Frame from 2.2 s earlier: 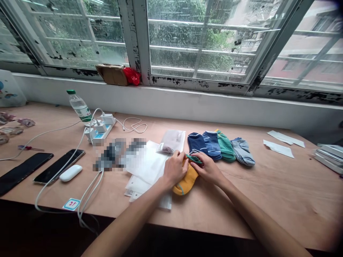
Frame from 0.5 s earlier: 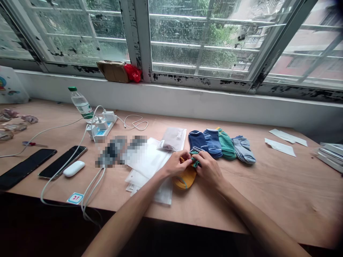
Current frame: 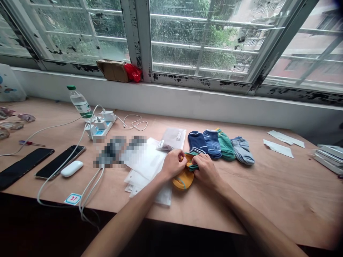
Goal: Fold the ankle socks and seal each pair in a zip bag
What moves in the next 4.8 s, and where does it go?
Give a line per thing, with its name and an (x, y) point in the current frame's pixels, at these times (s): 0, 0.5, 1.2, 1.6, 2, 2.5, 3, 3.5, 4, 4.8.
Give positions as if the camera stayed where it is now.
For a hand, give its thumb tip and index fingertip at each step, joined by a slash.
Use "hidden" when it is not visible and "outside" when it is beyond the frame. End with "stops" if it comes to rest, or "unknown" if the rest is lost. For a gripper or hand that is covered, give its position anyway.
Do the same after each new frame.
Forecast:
left hand: (185, 158)/(185, 159) (184, 157)/(186, 159) (186, 161)/(186, 160) (186, 159)/(187, 162) (183, 159)/(179, 161) (186, 157)/(183, 156) (186, 158)/(186, 151) (186, 154)/(184, 157) (184, 160)/(178, 161) (195, 170)/(191, 163)
right hand: (198, 166)/(194, 167) (198, 166)/(193, 165) (197, 168)/(191, 164) (197, 167)/(192, 164) (198, 168)/(193, 168) (198, 168)/(192, 161) (197, 168)/(191, 156) (198, 169)/(191, 164) (198, 168)/(191, 166) (193, 166)/(191, 160)

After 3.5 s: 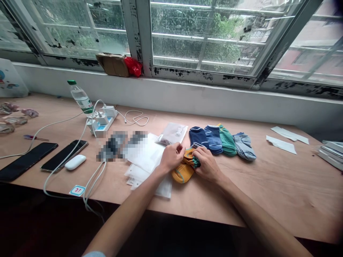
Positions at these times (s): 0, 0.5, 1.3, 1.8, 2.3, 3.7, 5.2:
yellow ankle socks with green cuffs: (184, 169) (184, 169) (187, 172) (186, 160) (187, 153) (187, 155) (207, 145)
frosted zip bag: (147, 153) (147, 153) (147, 153) (147, 153) (148, 153) (161, 170) (182, 146)
left hand: (187, 149)/(184, 152) (184, 156)/(178, 156) (195, 164)/(191, 158) (183, 145)/(180, 150) (165, 158)/(164, 161) (176, 158)/(174, 163) (195, 146)/(192, 149)
right hand: (198, 164)/(191, 159) (198, 163)/(191, 161) (193, 161)/(192, 155) (188, 157)/(185, 152) (189, 158)/(186, 152) (188, 159)/(185, 153) (202, 148)/(201, 140)

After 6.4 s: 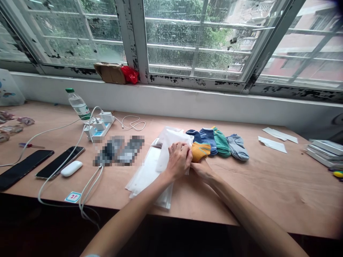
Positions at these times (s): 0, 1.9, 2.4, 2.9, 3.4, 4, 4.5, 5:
yellow ankle socks with green cuffs: (200, 151) hidden hidden (188, 149) (186, 151) (185, 150) (180, 144) (174, 138)
frosted zip bag: (174, 148) (179, 151) (186, 153) (190, 156) (189, 155) (187, 153) (188, 159) (188, 150)
left hand: (190, 152)/(190, 152) (194, 155)/(194, 155) (189, 149)/(187, 143) (189, 148)/(184, 144) (184, 145)/(179, 140) (183, 139)/(176, 135) (200, 133)/(200, 137) (193, 123)/(193, 127)
right hand: (185, 162)/(187, 147) (186, 153)/(183, 149) (185, 149)/(183, 148) (187, 143)/(186, 141) (190, 150)/(188, 146) (200, 134)/(196, 137) (201, 133)/(198, 140) (196, 139)/(201, 148)

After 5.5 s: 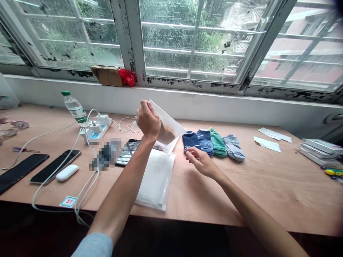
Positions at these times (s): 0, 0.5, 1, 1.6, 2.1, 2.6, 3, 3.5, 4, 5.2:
yellow ankle socks with green cuffs: (166, 133) (174, 142) (169, 146) stops
frosted zip bag: (166, 128) (172, 143) (171, 146) stops
left hand: (151, 104)/(153, 105) (181, 155)/(181, 156) (153, 141)/(153, 140) (138, 151)/(130, 144) (129, 162)/(124, 156) (133, 158)/(122, 149) (132, 160)/(122, 150) (131, 160)/(124, 152) (132, 160)/(127, 152) (134, 159)/(125, 148)
right hand: (187, 153)/(185, 153) (183, 156)/(183, 149) (177, 161)/(173, 154) (178, 164)/(174, 155) stops

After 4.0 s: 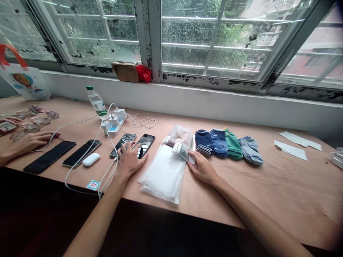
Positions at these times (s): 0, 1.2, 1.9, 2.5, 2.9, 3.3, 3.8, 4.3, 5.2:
navy ankle socks with white trim: (204, 141) (204, 141) (204, 141) (204, 141) (205, 140) (203, 142) (202, 145) (211, 156) (200, 168)
black smartphone with lit screen: (143, 146) (144, 147) (144, 151) (142, 154) stops
left hand: (146, 153)/(141, 145) (148, 152)/(140, 141) (151, 154)/(142, 141) (190, 147)/(193, 140) (191, 145)/(193, 138) (192, 145)/(194, 137) (192, 149)/(198, 137) (217, 142)/(216, 138) (202, 152)/(203, 151)
right hand: (190, 163)/(186, 153) (190, 163)/(187, 153) (190, 163)/(187, 154) (207, 156)/(200, 146) (205, 150)/(199, 147) (201, 154)/(198, 148) (204, 155)/(199, 148) (222, 134)/(217, 133) (207, 154)/(204, 152)

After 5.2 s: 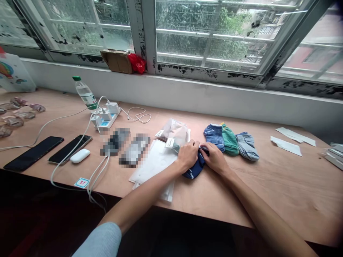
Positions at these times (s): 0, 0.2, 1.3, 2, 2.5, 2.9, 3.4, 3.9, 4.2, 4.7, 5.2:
black smartphone with lit screen: (135, 150) (135, 150) (141, 138) (185, 117) (182, 124) (180, 126) (179, 126) (179, 126) (179, 126) (179, 126) (183, 129)
left hand: (197, 148)/(198, 147) (198, 150)/(198, 148) (145, 153)/(132, 139) (195, 132)/(181, 119) (181, 134)/(180, 121) (176, 137)/(178, 122) (175, 137)/(177, 120) (175, 136)/(178, 122) (174, 136)/(178, 121) (174, 136)/(178, 122) (178, 139)/(182, 122)
right hand: (202, 150)/(200, 148) (202, 151)/(200, 149) (201, 147)/(202, 141) (190, 124)/(189, 112) (187, 130)/(187, 119) (185, 135)/(184, 120) (184, 138)/(183, 120) (184, 138)/(183, 120) (183, 137)/(183, 120) (183, 134)/(183, 120) (189, 123)/(189, 118)

